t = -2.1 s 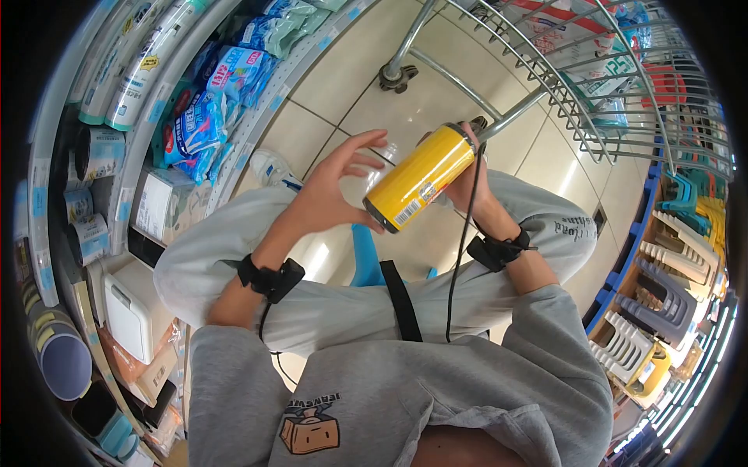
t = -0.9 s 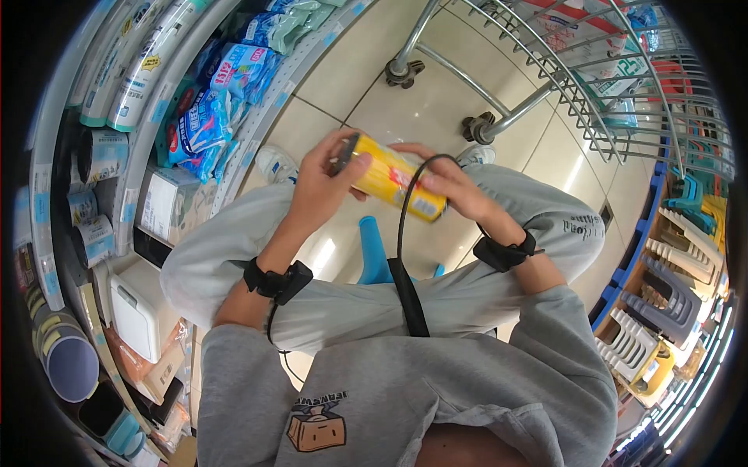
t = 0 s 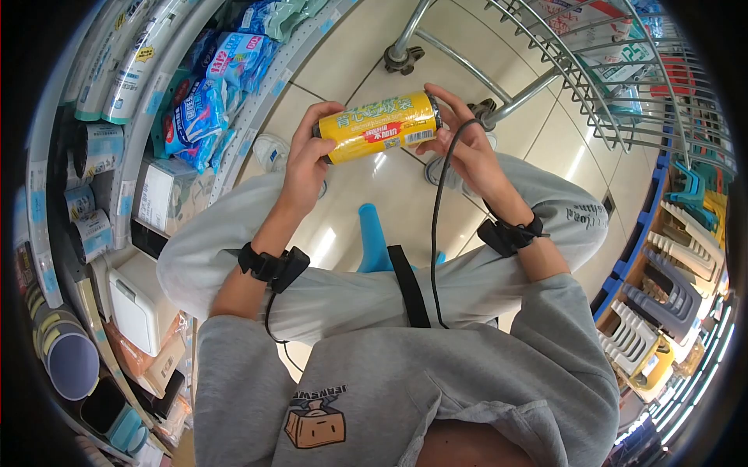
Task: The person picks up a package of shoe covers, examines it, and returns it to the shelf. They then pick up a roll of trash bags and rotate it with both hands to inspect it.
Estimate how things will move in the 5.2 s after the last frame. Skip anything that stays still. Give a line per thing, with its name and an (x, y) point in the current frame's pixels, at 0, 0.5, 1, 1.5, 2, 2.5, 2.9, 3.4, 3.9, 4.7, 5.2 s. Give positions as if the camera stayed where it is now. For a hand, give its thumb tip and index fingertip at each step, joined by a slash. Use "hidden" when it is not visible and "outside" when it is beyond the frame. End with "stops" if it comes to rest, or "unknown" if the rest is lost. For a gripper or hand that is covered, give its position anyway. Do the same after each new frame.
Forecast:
left hand: (330, 142)/(342, 108) (342, 161)/(354, 114) (335, 137)/(352, 112) (348, 146)/(357, 116) (346, 140)/(356, 116) (356, 143)/(340, 101) (336, 145)/(346, 107) (337, 127)/(360, 115) (335, 127)/(355, 116) (338, 129)/(353, 116) (347, 137)/(356, 116)
right hand: (437, 131)/(427, 88) (423, 133)/(412, 104) (426, 140)/(414, 103) (435, 151)/(414, 105) (435, 159)/(411, 108) (429, 153)/(411, 105) (427, 145)/(412, 104) (433, 122)/(417, 103) (431, 122)/(413, 105) (427, 125)/(413, 106) (427, 127)/(414, 107)

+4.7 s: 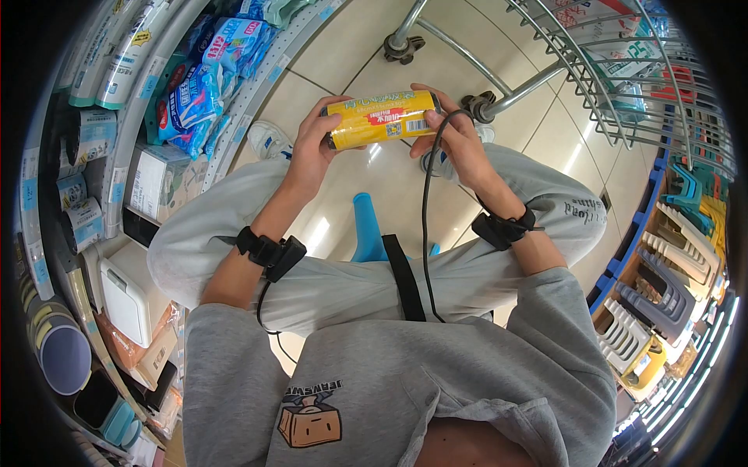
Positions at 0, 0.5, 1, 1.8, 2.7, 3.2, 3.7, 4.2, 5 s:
yellow roll of trash bags: (381, 119) (382, 120) (383, 123) (381, 128) (388, 146) (388, 144) (387, 144) (389, 144) (399, 135)
left hand: (336, 113)/(352, 101) (345, 122)/(354, 101) (349, 124)/(356, 104) (337, 114)/(357, 101) (328, 120)/(369, 111) (331, 120)/(369, 111) (331, 120)/(368, 111) (332, 120)/(369, 111) (311, 136)/(367, 107)
right hand: (428, 112)/(414, 93) (427, 114)/(414, 93) (425, 113)/(413, 98) (442, 103)/(413, 100) (482, 131)/(410, 115) (478, 128)/(410, 113) (472, 125)/(409, 113) (470, 119)/(409, 114) (457, 105)/(412, 112)

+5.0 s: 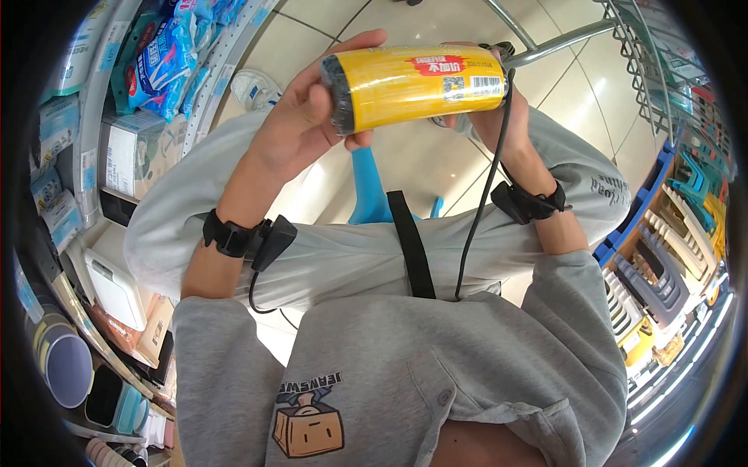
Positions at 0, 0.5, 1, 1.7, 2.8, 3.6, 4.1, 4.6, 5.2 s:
yellow roll of trash bags: (423, 84) (430, 84) (443, 73) (428, 63) (429, 84) (414, 52) (423, 53) (409, 45) (413, 58)
left hand: (299, 85)/(380, 45) (364, 124)/(397, 49) (363, 102)/(390, 40) (354, 73)/(363, 36) (299, 60)/(343, 62) (303, 47)/(354, 29) (313, 57)/(358, 42) (297, 46)/(342, 39) (315, 76)/(356, 26)
right hand: (496, 54)/(436, 56) (489, 54)/(451, 51) (518, 54)/(466, 50) (524, 46)/(444, 32) (553, 79)/(437, 64) (514, 54)/(436, 67) (524, 57)/(445, 57) (505, 50)/(451, 82) (490, 61)/(446, 73)

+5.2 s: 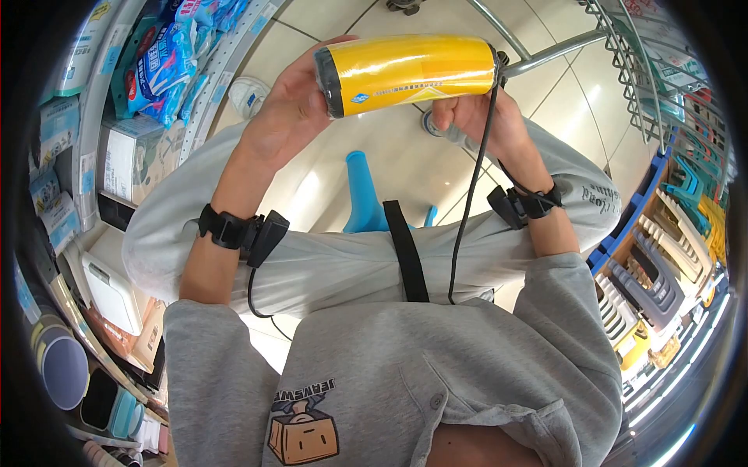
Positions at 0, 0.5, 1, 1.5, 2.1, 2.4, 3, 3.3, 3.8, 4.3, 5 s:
yellow roll of trash bags: (408, 72) (405, 71) (418, 85) (411, 89) (409, 91) (410, 91) (397, 121) (396, 118) (396, 118) (390, 121) (386, 127)
left hand: (314, 90)/(353, 40) (369, 101)/(374, 51) (388, 129)/(391, 76) (391, 146)/(386, 64) (394, 147)/(387, 65) (395, 147)/(389, 66) (395, 186)/(391, 52) (397, 182)/(389, 51) (399, 178)/(386, 50) (400, 187)/(416, 70) (402, 160)/(410, 107)
right hand: (483, 74)/(440, 86) (468, 58)/(445, 57) (412, 137)/(452, 40) (415, 151)/(429, 40) (423, 142)/(423, 43) (416, 146)/(418, 53) (422, 175)/(394, 70) (420, 174)/(395, 67) (419, 172)/(400, 64) (409, 153)/(401, 69) (412, 113)/(382, 112)

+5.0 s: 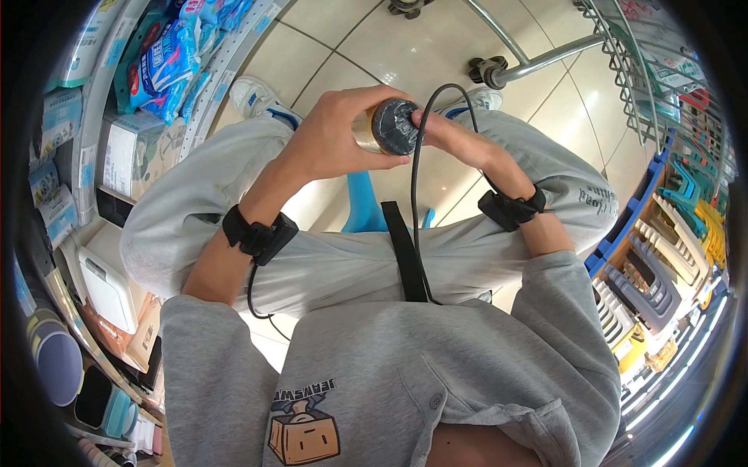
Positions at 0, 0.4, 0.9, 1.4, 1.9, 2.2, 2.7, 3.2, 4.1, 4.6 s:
yellow roll of trash bags: (388, 126) (386, 118) (385, 130) (385, 129) (389, 122) (394, 129) (395, 122) (398, 120) (402, 112) (401, 113)
left hand: (403, 159)/(412, 106) (403, 145)/(401, 98) (407, 149)/(399, 112) (403, 148)/(400, 110) (404, 140)/(404, 95) (389, 115)/(387, 84) (360, 87)/(372, 77) (362, 96)/(378, 75) (365, 84)/(372, 69) (361, 84)/(362, 75)
right hand: (414, 113)/(384, 112) (405, 152)/(384, 97) (399, 167)/(395, 128) (397, 165)/(395, 128) (399, 167)/(396, 133) (398, 157)/(405, 134) (390, 145)/(408, 123) (391, 143)/(411, 124) (393, 130)/(406, 120) (395, 128)/(401, 121)

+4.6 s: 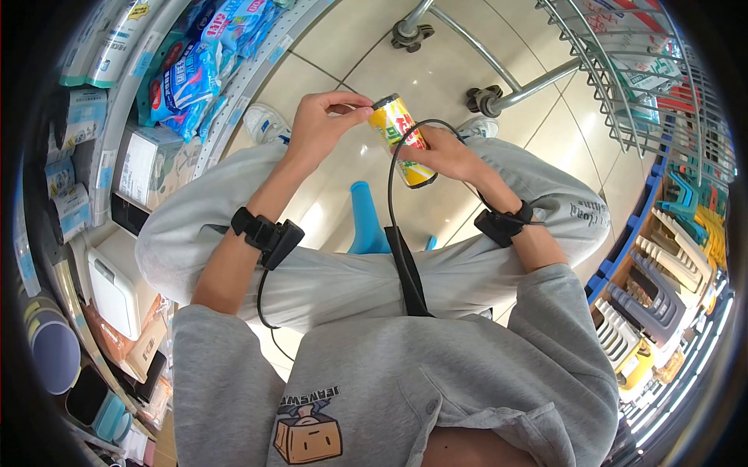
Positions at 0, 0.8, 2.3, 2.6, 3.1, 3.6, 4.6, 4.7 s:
left hand: (368, 113)/(368, 106) (379, 125)/(373, 99) (395, 156)/(393, 98) (392, 169)/(397, 98) (396, 165)/(393, 94) (396, 169)/(390, 93) (403, 170)/(391, 97) (404, 173)/(394, 100)
right hand: (397, 154)/(403, 148) (397, 147)/(404, 147) (408, 162)/(408, 89) (416, 162)/(414, 82) (417, 161)/(408, 84) (417, 168)/(406, 86) (415, 169)/(400, 99) (415, 169)/(400, 99)

